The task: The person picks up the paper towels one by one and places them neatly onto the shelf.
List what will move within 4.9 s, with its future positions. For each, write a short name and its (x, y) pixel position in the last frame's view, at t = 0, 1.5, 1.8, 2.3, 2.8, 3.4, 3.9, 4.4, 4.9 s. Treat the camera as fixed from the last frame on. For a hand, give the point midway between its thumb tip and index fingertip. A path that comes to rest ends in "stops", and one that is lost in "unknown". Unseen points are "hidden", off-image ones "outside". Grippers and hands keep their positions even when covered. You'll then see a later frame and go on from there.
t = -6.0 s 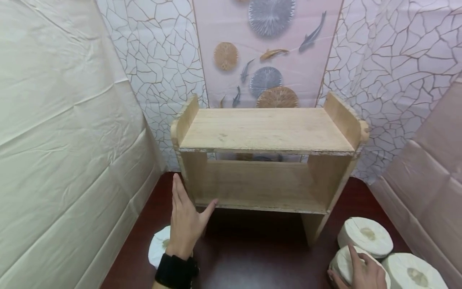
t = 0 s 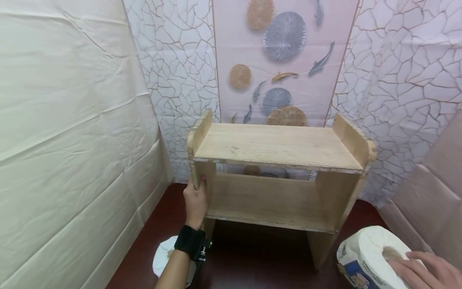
wrapped white paper roll with cartoon label and brown band: (375, 262) (366, 233) (362, 228) (361, 213) (361, 196) (358, 168) (355, 144) (345, 133) (338, 126)
right hand: (394, 275) (377, 250) (375, 244) (376, 231) (377, 213) (373, 182) (367, 155) (355, 138) (338, 128)

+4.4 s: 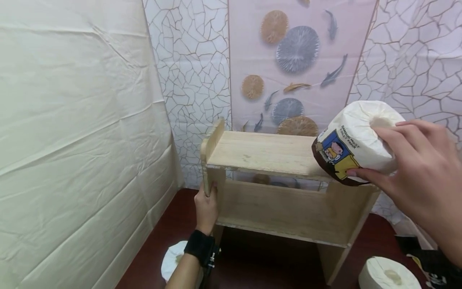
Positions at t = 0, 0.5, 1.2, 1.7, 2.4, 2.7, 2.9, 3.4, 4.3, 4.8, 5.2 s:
wrapped white paper roll with cartoon label and brown band: (358, 143) (351, 137) (334, 138) (337, 142) stops
right hand: (369, 149) (351, 138) (332, 139) (336, 134) (364, 137) (374, 136) (379, 131) (363, 128) (358, 131) (360, 134) (363, 135)

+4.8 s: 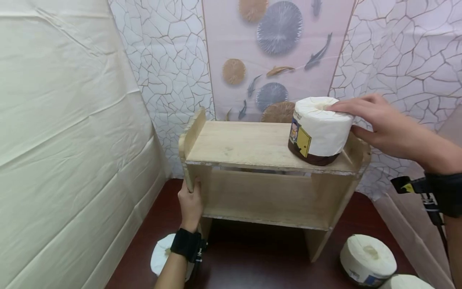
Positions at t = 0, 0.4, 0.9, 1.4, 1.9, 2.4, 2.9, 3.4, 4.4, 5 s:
wrapped white paper roll with cartoon label and brown band: (320, 131) (322, 131) (318, 127) (311, 126) (306, 127) (305, 125) (308, 125) (311, 128) stops
right hand: (343, 123) (345, 124) (340, 120) (332, 123) (326, 124) (320, 121) (314, 119) (315, 121) (324, 126) (344, 120)

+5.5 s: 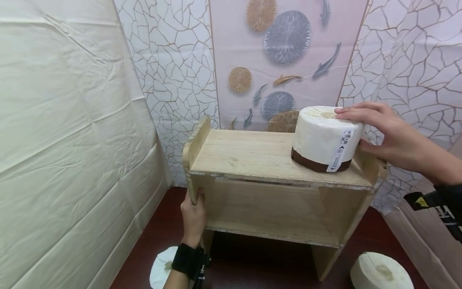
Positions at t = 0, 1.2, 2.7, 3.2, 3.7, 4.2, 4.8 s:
right hand: (351, 134) (358, 137) (344, 136) (338, 132) (329, 131) (326, 132) (322, 134)

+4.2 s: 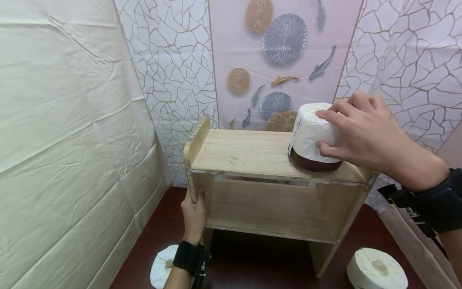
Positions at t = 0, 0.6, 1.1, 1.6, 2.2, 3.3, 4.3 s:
right hand: (322, 131) (318, 132) (325, 136) (347, 132) (339, 132) (341, 132) (334, 128)

